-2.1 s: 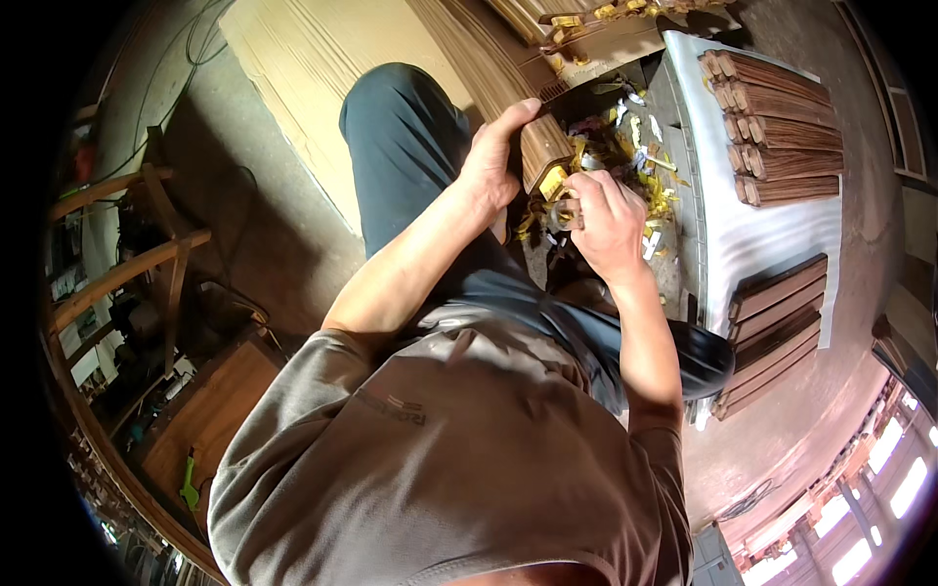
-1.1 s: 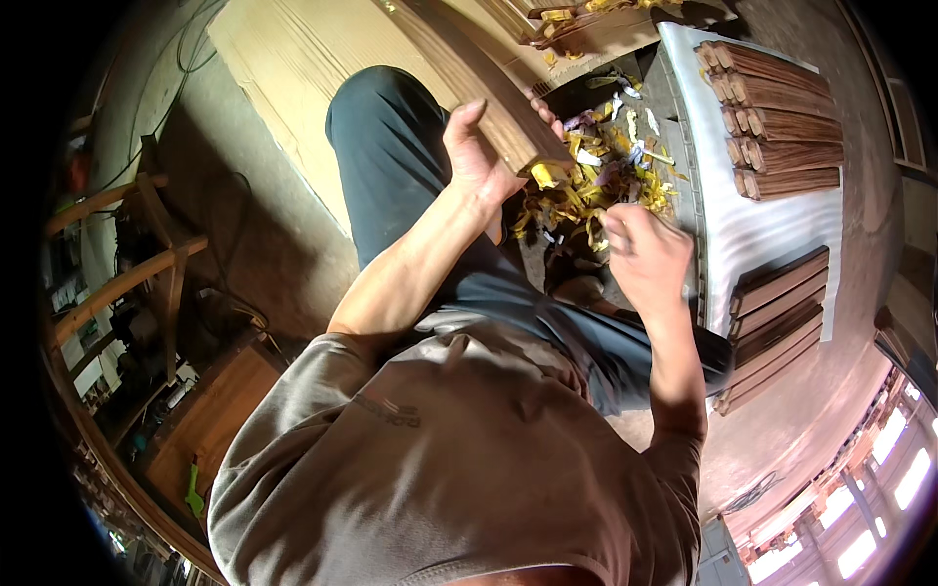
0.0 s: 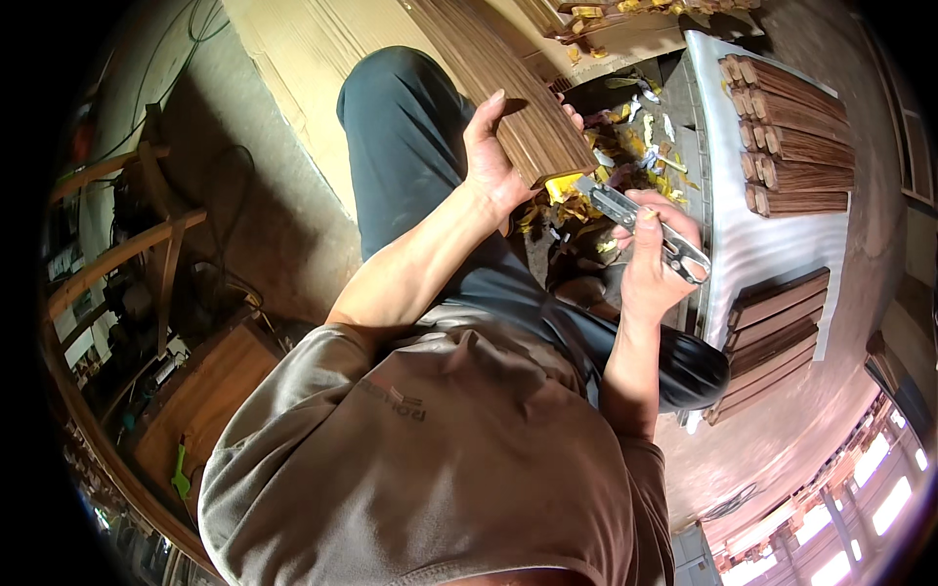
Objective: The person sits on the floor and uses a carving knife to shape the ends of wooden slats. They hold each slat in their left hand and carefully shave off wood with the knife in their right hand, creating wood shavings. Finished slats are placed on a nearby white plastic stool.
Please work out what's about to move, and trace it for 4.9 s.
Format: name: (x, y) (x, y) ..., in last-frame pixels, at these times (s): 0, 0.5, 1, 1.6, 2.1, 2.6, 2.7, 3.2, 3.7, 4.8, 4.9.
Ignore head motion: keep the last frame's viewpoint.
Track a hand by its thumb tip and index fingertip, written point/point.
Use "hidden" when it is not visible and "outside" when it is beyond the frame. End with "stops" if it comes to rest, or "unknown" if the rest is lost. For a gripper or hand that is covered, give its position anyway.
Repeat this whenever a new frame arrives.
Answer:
curved brown wooden slat: (492, 73) (495, 77) (489, 69) (489, 70) (488, 66) (500, 67) (505, 67) (505, 61) (490, 47) (472, 29) (474, 27)
metal utility knife: (642, 226) (652, 288) (565, 215) (636, 174) (625, 164) (606, 206) (623, 246) (567, 242) (684, 213) (567, 165) (567, 160)
left hand: (496, 92)/(559, 97) (491, 89)/(556, 89) (481, 85)/(550, 84) (486, 92)/(554, 82) (495, 97)/(560, 77) (505, 95)/(568, 71) (512, 94)/(574, 75) (526, 95)/(572, 87) (518, 100)/(569, 87) (565, 111)/(571, 129) (564, 105)/(572, 124)
right hand: (644, 211)/(652, 203) (644, 257)/(640, 253) (584, 192)/(579, 169) (622, 165)/(621, 167) (596, 161)/(607, 162) (568, 207)/(569, 210) (583, 228)/(585, 229) (578, 217)/(584, 188) (674, 202)/(686, 192) (546, 171)/(576, 138) (549, 167)/(578, 137)

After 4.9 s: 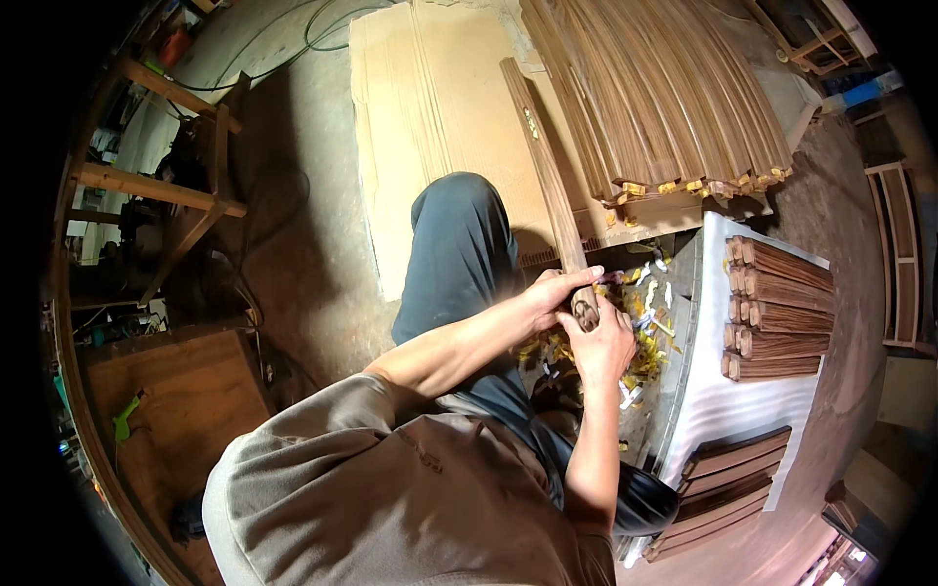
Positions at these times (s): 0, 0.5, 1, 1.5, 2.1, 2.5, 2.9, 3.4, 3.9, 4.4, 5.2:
curved brown wooden slat: (550, 179) (602, 277) (596, 316) (597, 295) (619, 292) (614, 281) (607, 282) (604, 286) (643, 199) (714, 232) (603, 250)
metal utility knife: (585, 312) (702, 502) (681, 332) (641, 280) (676, 285) (721, 301) (628, 282) (652, 340) (723, 402) (781, 399) (693, 367)
left hand: (595, 267)/(594, 282) (565, 130)/(586, 157) (618, 199)/(624, 216) (620, 202)/(628, 220) (653, 220)/(652, 228) (642, 212)/(637, 221) (635, 215)/(630, 227) (628, 210)/(627, 222) (672, 158)/(666, 154) (671, 254)/(715, 177) (601, 282)/(664, 251)
right hand: (569, 314)/(598, 296) (685, 474)/(699, 456) (694, 320)/(687, 309) (628, 260)/(628, 253) (661, 261)/(648, 274) (687, 283)/(681, 274) (620, 290)/(625, 268) (653, 341)/(656, 331) (720, 396)/(722, 400) (775, 385)/(774, 366) (686, 342)/(680, 340)

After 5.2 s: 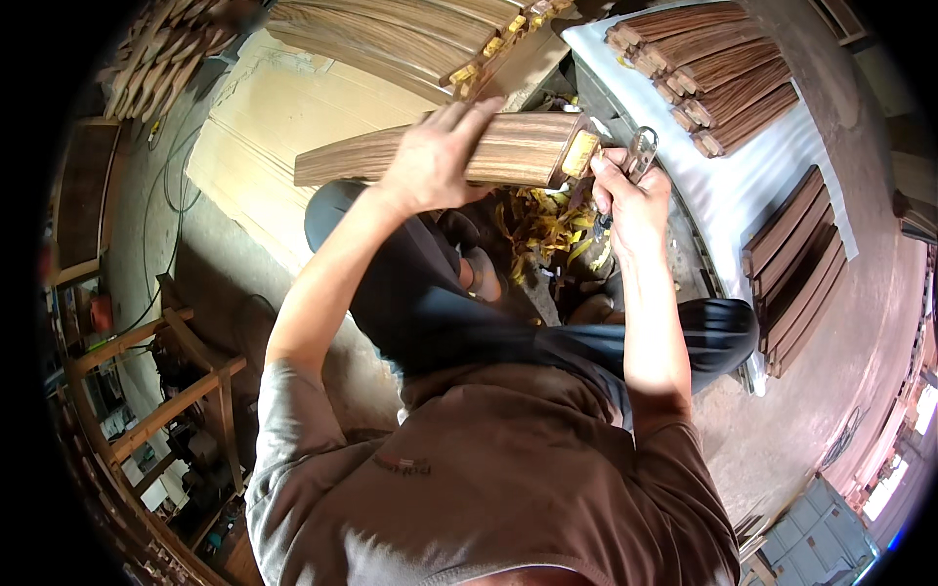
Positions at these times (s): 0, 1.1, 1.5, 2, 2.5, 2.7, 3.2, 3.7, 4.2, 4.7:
curved brown wooden slat: (447, 151) (453, 168) (454, 175) (462, 186) (451, 182) (447, 183) (444, 181) (433, 174) (434, 175) (430, 162)
metal utility knife: (627, 173) (616, 228) (620, 228) (614, 250) (605, 255) (599, 258) (606, 255) (621, 243) (616, 258) (612, 223)
left hand: (478, 174)/(497, 99) (505, 195)/(522, 169) (524, 242)/(571, 182) (522, 238)/(557, 199) (517, 239)/(553, 199) (516, 241)/(550, 201) (514, 241)/(550, 196) (514, 224)/(547, 177) (511, 225)/(543, 174) (508, 208)/(541, 153)
right hand: (596, 156)/(591, 159) (592, 220)/(602, 214) (586, 229)/(589, 229) (583, 236)/(585, 240) (574, 244)/(576, 246) (570, 247)/(573, 249) (589, 242)/(585, 248) (614, 238)/(620, 224) (604, 251)/(603, 244) (567, 220)/(576, 213)

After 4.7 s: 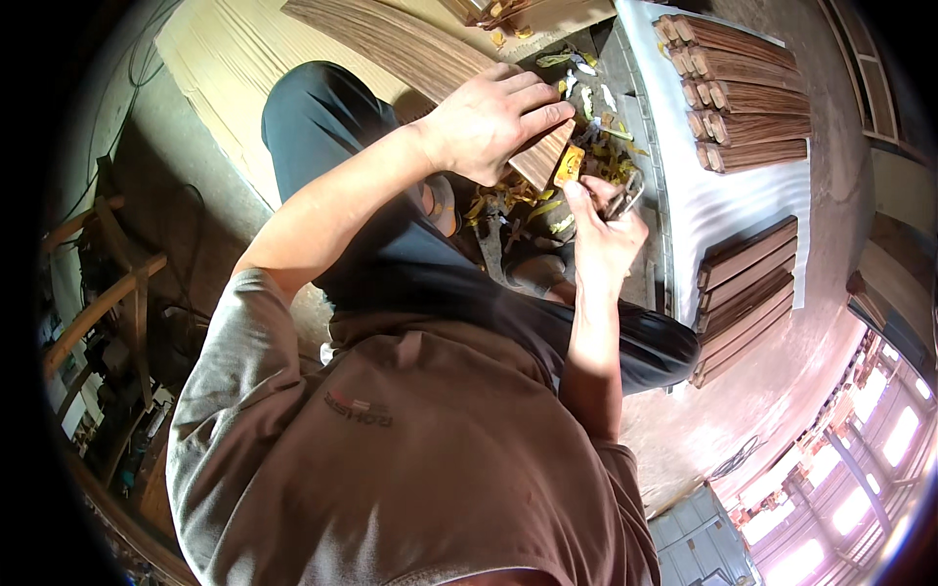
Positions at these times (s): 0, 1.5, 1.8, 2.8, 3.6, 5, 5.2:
curved brown wooden slat: (440, 70) (430, 83) (426, 73) (445, 58) (416, 51) hidden (871, 190)
metal utility knife: (619, 205) (557, 221) (608, 148) (629, 245) (589, 167) (798, 256) (762, 344)
left hand: (508, 149)/(572, 105) (475, 189)/(549, 126) (482, 175)/(552, 121) (518, 139)/(579, 93) (521, 132)/(570, 90) (879, 304)/(896, 180) (818, 305)/(843, 260)
right hand: (572, 185)/(582, 181) (568, 190)/(562, 175) (573, 160)/(574, 162) (597, 219)/(589, 229) (560, 162)/(567, 149) (763, 287)/(804, 260) (746, 334)/(782, 340)

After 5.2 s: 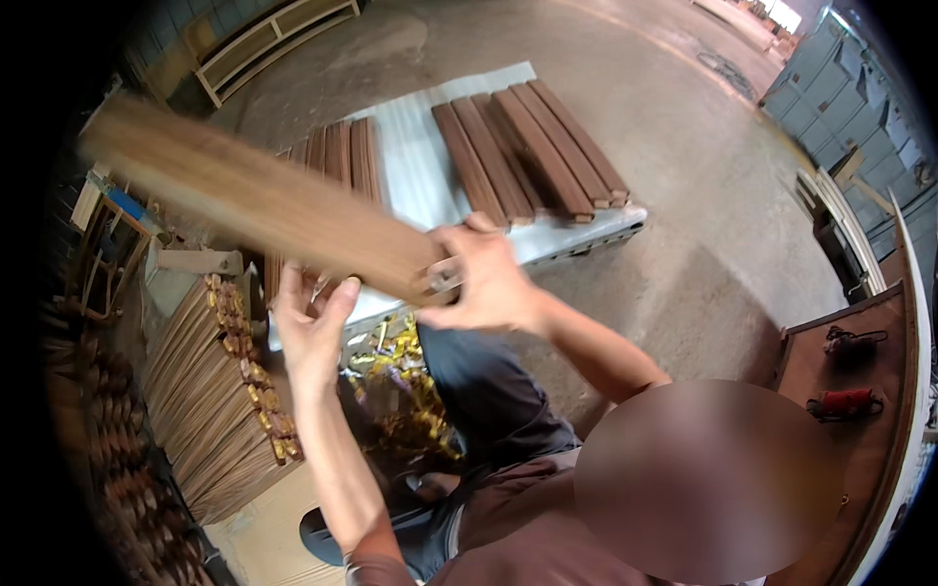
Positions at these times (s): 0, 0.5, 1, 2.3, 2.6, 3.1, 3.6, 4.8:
curved brown wooden slat: (264, 202) (533, 210) (527, 163) (514, 153) stops
metal utility knife: (444, 277) (578, 278) (556, 230) hidden hidden (407, 345) (357, 395) (323, 452)
curved brown wooden slat: hidden hidden hidden hidden (242, 489) (245, 489) (282, 473) (268, 533)
left hand: (342, 289)/(308, 251) (366, 457)/(361, 449) (382, 445)/(374, 435) (386, 444)/(376, 434) (352, 459)/(343, 456) (289, 443)/(292, 438) (360, 433)/(362, 428) (277, 501)/(281, 479)
right hand: (431, 314)/(437, 245) (558, 285)/(577, 274) (550, 230)/(568, 214) (566, 206)/(580, 198) (524, 183)/(533, 185) (407, 348)/(413, 339) (360, 414)/(363, 411) (322, 470)/(326, 470)

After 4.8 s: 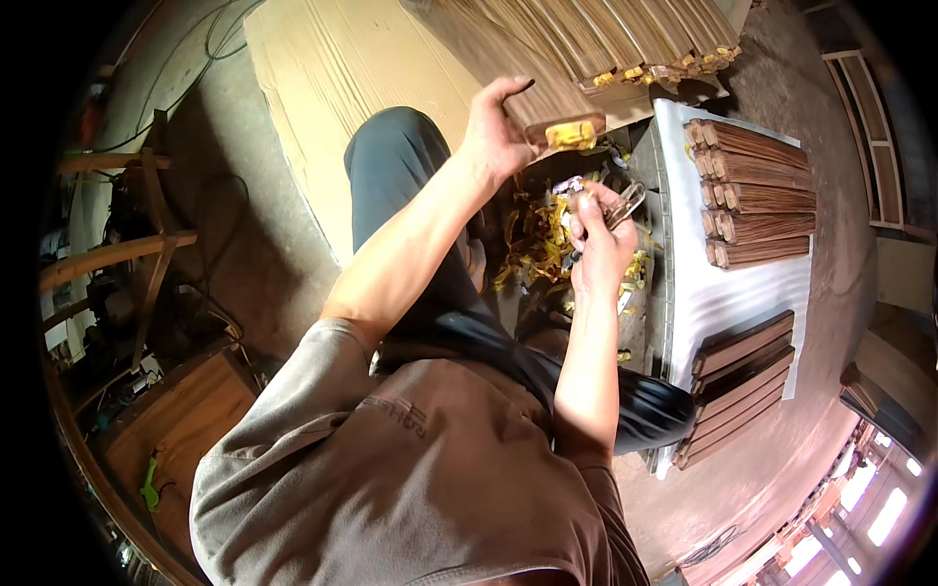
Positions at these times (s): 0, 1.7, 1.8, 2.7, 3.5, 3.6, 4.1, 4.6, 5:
metal utility knife: (619, 209) (599, 259) (596, 263) (556, 243) (621, 219) (614, 210) (639, 246) (611, 228) (618, 236)
curved brown wooden slat: (498, 62) (503, 120) (503, 121) (502, 113) (512, 108) (508, 106) (504, 95) (520, 103) (539, 121)
left hand: (526, 81)/(548, 90) (536, 149)/(555, 154) (536, 150)/(555, 155) (530, 142)/(551, 146) (528, 143)/(552, 141) (526, 143)/(551, 141) (520, 124)/(552, 117) (548, 146)/(571, 146) (568, 165)/(581, 165)
right hand: (589, 192)/(584, 196) (585, 224)/(592, 220) (583, 225)/(588, 221) (578, 219)/(576, 207) (590, 202)/(592, 202) (583, 201)/(584, 210) (613, 231)/(618, 214) (582, 204)/(585, 209) (598, 217)/(595, 223)

